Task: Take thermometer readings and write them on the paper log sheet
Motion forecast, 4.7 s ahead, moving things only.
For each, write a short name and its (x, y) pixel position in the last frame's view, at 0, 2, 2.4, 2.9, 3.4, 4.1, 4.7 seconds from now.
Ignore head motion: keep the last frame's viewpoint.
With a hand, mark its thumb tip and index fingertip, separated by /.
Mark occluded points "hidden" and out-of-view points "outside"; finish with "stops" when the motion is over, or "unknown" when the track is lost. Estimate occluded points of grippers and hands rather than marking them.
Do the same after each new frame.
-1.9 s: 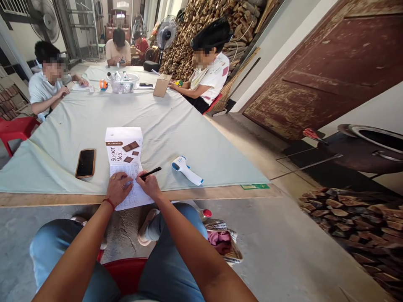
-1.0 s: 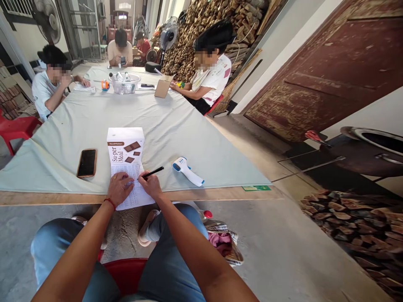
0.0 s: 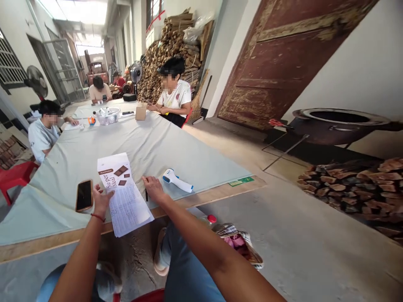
black pen: (146, 192) (141, 192) (141, 192) (141, 192) (138, 194) (131, 208) (130, 206)
white and blue infrared thermometer: (177, 180) (124, 189) (127, 187) (172, 182) (176, 188) stops
left hand: (113, 191)/(101, 185) (106, 188)/(106, 183) (105, 187)/(105, 182) (113, 191)/(109, 182) (110, 196)/(102, 188) (140, 217)/(140, 209) (140, 217)/(141, 208)
right hand: (147, 185)/(142, 180) (121, 192)/(122, 196) (123, 192)/(123, 194) (169, 185)/(174, 180) (148, 192)/(145, 186) (143, 196)/(140, 194) (142, 201)/(143, 202)

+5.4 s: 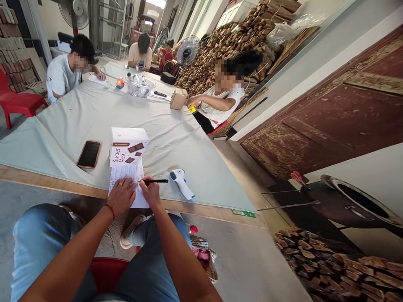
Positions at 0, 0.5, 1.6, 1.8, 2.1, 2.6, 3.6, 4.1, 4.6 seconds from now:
black pen: (154, 181) (156, 181) (155, 181) (155, 181) (158, 181) (158, 181) (157, 181) (144, 176) (147, 173)
white and blue infrared thermometer: (181, 183) (181, 183) (181, 183) (181, 183) (181, 183) (181, 183) (181, 183) (181, 183) (177, 173)
right hand: (142, 181)/(142, 182) (143, 180)/(142, 182) (144, 181)/(143, 182) (143, 181)/(143, 182) (145, 181)/(144, 182) (144, 180)/(144, 182) (144, 181)/(144, 182) (153, 173)/(146, 164) (171, 176)/(173, 175)

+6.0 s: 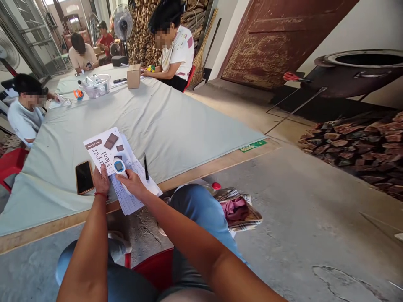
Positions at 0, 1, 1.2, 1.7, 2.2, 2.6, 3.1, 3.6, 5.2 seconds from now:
black pen: (146, 167) (146, 167) (146, 167) (145, 169) (162, 167) stops
white and blue infrared thermometer: (122, 170) (171, 153) (178, 158) stops
white Super Meal snack box: (105, 152) (108, 154) (111, 156) (115, 158) stops
left hand: (102, 165)/(103, 163) (105, 167)/(102, 163) (108, 169)/(103, 165) (123, 182)/(122, 180) (146, 187)/(146, 187) (147, 187)/(146, 185) stops
right hand: (115, 175)/(117, 176) (169, 158)/(172, 150) (158, 162)/(152, 156) (153, 167)/(151, 168) (150, 175)/(150, 175) stops

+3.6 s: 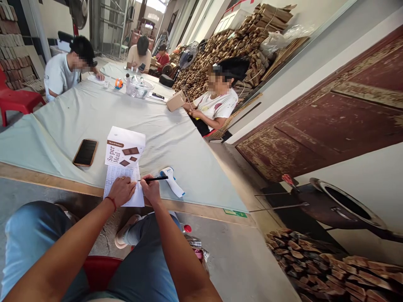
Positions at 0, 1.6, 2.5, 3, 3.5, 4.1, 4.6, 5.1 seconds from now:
black pen: (154, 179) (156, 178) (144, 173) stops
white and blue infrared thermometer: (172, 182) (172, 182) (167, 171) (162, 167) (131, 164) (128, 164) (144, 165) (168, 174)
white Super Meal snack box: (125, 148) (125, 148) (120, 144) (120, 142) (121, 141) (121, 140) (122, 139) (124, 143)
left hand: (135, 188)/(134, 186) (135, 187)/(135, 185) (101, 154)/(96, 143) unknown
right hand: (143, 180)/(142, 181) (144, 180)/(143, 181) (161, 177)/(168, 170) (157, 172)/(158, 167) (125, 167)/(125, 171) (121, 165)/(121, 168) (136, 166)/(133, 168) (159, 172)/(155, 171)

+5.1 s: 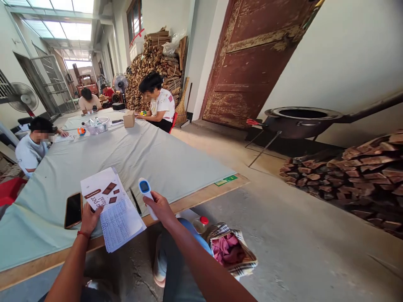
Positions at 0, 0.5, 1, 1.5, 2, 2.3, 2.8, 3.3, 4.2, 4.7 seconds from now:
black pen: (135, 201) (135, 201) (136, 197) (148, 211) (139, 209) (137, 211) (136, 212) (139, 210) (135, 211) (134, 213)
white and blue infrared thermometer: (148, 195) (158, 185) (164, 195) stops
white Super Meal snack box: (101, 190) (102, 192) (103, 198) stops
left hand: (101, 205)/(97, 200) (101, 216)/(94, 215) (102, 219)/(101, 218) (117, 224)/(116, 221) (126, 230)/(128, 220) (127, 231)/(128, 220) stops
right hand: (143, 197)/(141, 196) (155, 190)/(156, 182) (139, 200)/(136, 194) (141, 204)/(138, 204) (133, 213)/(134, 213) stops

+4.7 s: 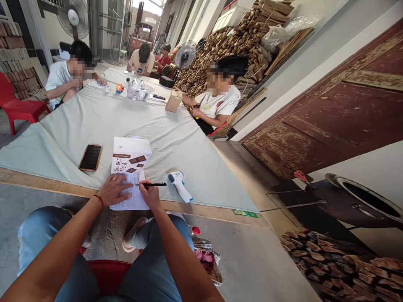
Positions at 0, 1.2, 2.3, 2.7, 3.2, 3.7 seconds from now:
black pen: (153, 185) (154, 184) (151, 174) (151, 169) stops
white and blue infrared thermometer: (180, 185) (180, 185) (180, 185) (177, 174) (136, 169) (135, 171)
white Super Meal snack box: (130, 156) (130, 156) (128, 150) (128, 147) stops
left hand: (130, 196)/(133, 186) (130, 196)/(133, 186) (117, 166)/(112, 151) (114, 157)/(110, 154) (111, 155)/(113, 159) (116, 159)/(115, 157)
right hand: (141, 184)/(139, 185) (142, 184)/(141, 185) (154, 171)/(148, 162) (172, 178)/(173, 176) (128, 173)/(127, 174) (127, 173)/(126, 174)

